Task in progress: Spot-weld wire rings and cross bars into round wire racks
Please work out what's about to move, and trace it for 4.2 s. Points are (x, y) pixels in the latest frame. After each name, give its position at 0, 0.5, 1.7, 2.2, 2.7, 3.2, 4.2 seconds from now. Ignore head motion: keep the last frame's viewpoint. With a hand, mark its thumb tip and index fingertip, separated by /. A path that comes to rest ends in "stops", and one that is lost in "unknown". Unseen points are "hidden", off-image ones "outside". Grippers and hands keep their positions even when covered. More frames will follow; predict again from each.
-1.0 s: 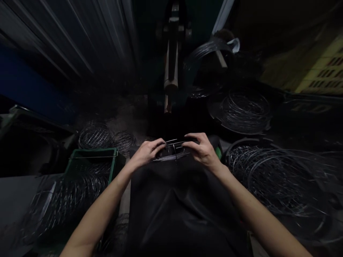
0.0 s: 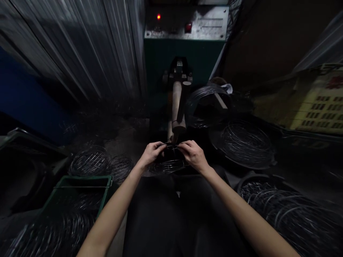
round wire rack: (168, 158) (169, 152) (170, 156) (176, 154) (170, 160) (170, 160) (169, 185)
single wire ring: (168, 153) (170, 149) (170, 150) (176, 149) (170, 156) (170, 155) (169, 181)
left hand: (167, 146)/(167, 151) (167, 143)/(168, 146) (167, 141)/(168, 144) (166, 142)/(167, 144) (158, 151)/(159, 153) (156, 152)/(157, 154) (154, 174)/(158, 169)
right hand: (179, 149)/(176, 148) (181, 146)/(177, 144) (181, 144)/(179, 142) (196, 143)/(195, 140) (187, 159)/(188, 155) (186, 155)/(187, 155) (187, 183)/(186, 182)

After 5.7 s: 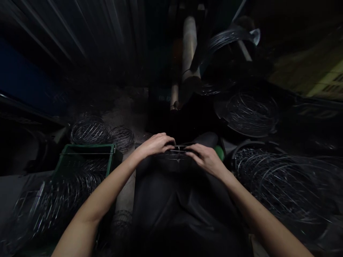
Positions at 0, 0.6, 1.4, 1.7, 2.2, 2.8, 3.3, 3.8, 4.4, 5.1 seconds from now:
round wire rack: (178, 152) (176, 127) (177, 115) (177, 117) (175, 115) (175, 120) (175, 117) (175, 114) (174, 117) (175, 122)
left hand: (173, 148)/(175, 148) (173, 120)/(173, 123) (173, 108)/(173, 110) (172, 110)/(172, 111) (172, 105)/(173, 107) (166, 104)/(167, 107) (172, 114)/(173, 112) (170, 113)/(172, 109) (170, 112)/(170, 110) (172, 118)/(174, 114)
right hand: (188, 153)/(185, 151) (186, 124)/(183, 118) (185, 111)/(183, 108) (185, 113)/(182, 109) (184, 107)/(181, 104) (199, 113)/(195, 116) (182, 116)/(184, 115) (183, 109)/(184, 110) (192, 107)/(191, 105) (183, 117)/(182, 114)

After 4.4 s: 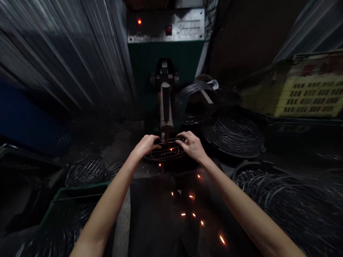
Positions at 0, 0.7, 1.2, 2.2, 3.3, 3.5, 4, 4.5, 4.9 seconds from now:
left hand: (161, 147)/(161, 145) (163, 152)/(164, 148) (163, 150)/(165, 146) (162, 147)/(162, 144) (164, 150)/(165, 147) (163, 149)/(163, 147) (162, 146)/(162, 144) (163, 146)/(161, 145) (157, 147)/(156, 139)
right hand: (178, 141)/(178, 139) (173, 151)/(172, 147) (173, 146)/(170, 143) (172, 143)/(169, 139) (173, 148)/(172, 142) (173, 146)/(171, 143) (172, 142)/(169, 140) (186, 140)/(184, 138) (180, 146)/(179, 147)

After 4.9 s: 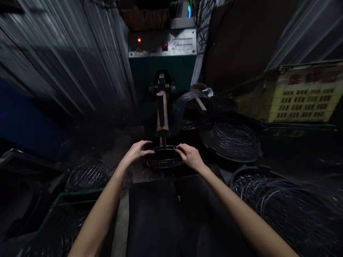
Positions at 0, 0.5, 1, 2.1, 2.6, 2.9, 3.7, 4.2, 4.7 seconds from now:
round wire rack: (165, 157) (163, 157) (161, 154) (166, 154) (164, 164) (167, 162) (163, 156) (161, 155) (165, 153)
left hand: (155, 150)/(154, 143) (161, 154)/(162, 151) (159, 149)/(161, 147) (157, 149)/(157, 147) (161, 157)/(162, 153) (163, 159)/(164, 155) (161, 152)/(162, 148) (160, 149)/(161, 146) (161, 148)/(161, 145)
right hand: (176, 149)/(176, 151) (169, 152)/(166, 149) (168, 147)/(166, 144) (184, 148)/(182, 149) (173, 157)/(170, 156) (176, 157)/(176, 157) (171, 149)/(172, 149) (169, 146)/(170, 146) (188, 144)/(185, 143)

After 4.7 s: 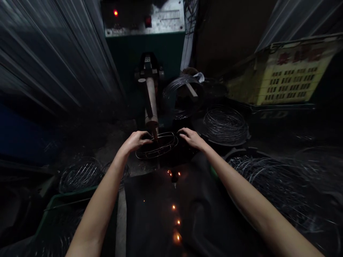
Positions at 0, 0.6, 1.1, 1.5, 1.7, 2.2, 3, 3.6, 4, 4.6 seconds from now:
round wire rack: (158, 146) (160, 157) (162, 161) (159, 156) (160, 156) (159, 151) (155, 144) (156, 149) stops
left hand: (153, 141)/(153, 138) (147, 154)/(146, 145) (155, 158)/(155, 153) (152, 157)/(152, 151) (151, 156)/(152, 151) (154, 149)/(154, 144) (151, 141)/(150, 140) (151, 141)/(150, 140) (151, 142)/(150, 141) (144, 143)/(144, 136)
right hand: (181, 135)/(178, 133) (173, 146)/(168, 148) (169, 160)/(165, 153) (169, 157)/(166, 155) (168, 157)/(165, 155) (170, 150)/(165, 147) (165, 141)/(160, 139) (164, 142)/(159, 138) (179, 135)/(172, 136) (167, 137)/(165, 139)

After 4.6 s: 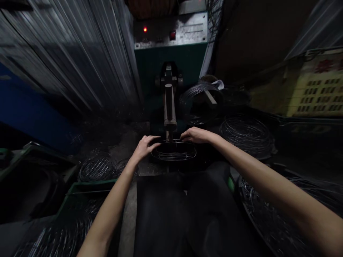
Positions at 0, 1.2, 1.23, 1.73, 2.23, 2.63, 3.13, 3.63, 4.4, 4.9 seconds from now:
round wire rack: (173, 151) (172, 152) (171, 152) (172, 153) (175, 158) (142, 160) (123, 154) (127, 165) (121, 172) hidden
left hand: (160, 144)/(160, 137) (164, 139)/(165, 141) (164, 140)/(165, 141) (164, 141)/(164, 142) (166, 152)/(168, 150) (130, 150)/(132, 149) (115, 154)/(116, 152) (119, 164)/(119, 162) (134, 170)/(132, 166) (183, 184)/(181, 179)
right hand: (183, 141)/(179, 142) (178, 139)/(173, 139) (178, 139)/(173, 139) (180, 131)/(176, 127) (205, 172)/(204, 166) (201, 179)/(200, 173) unknown

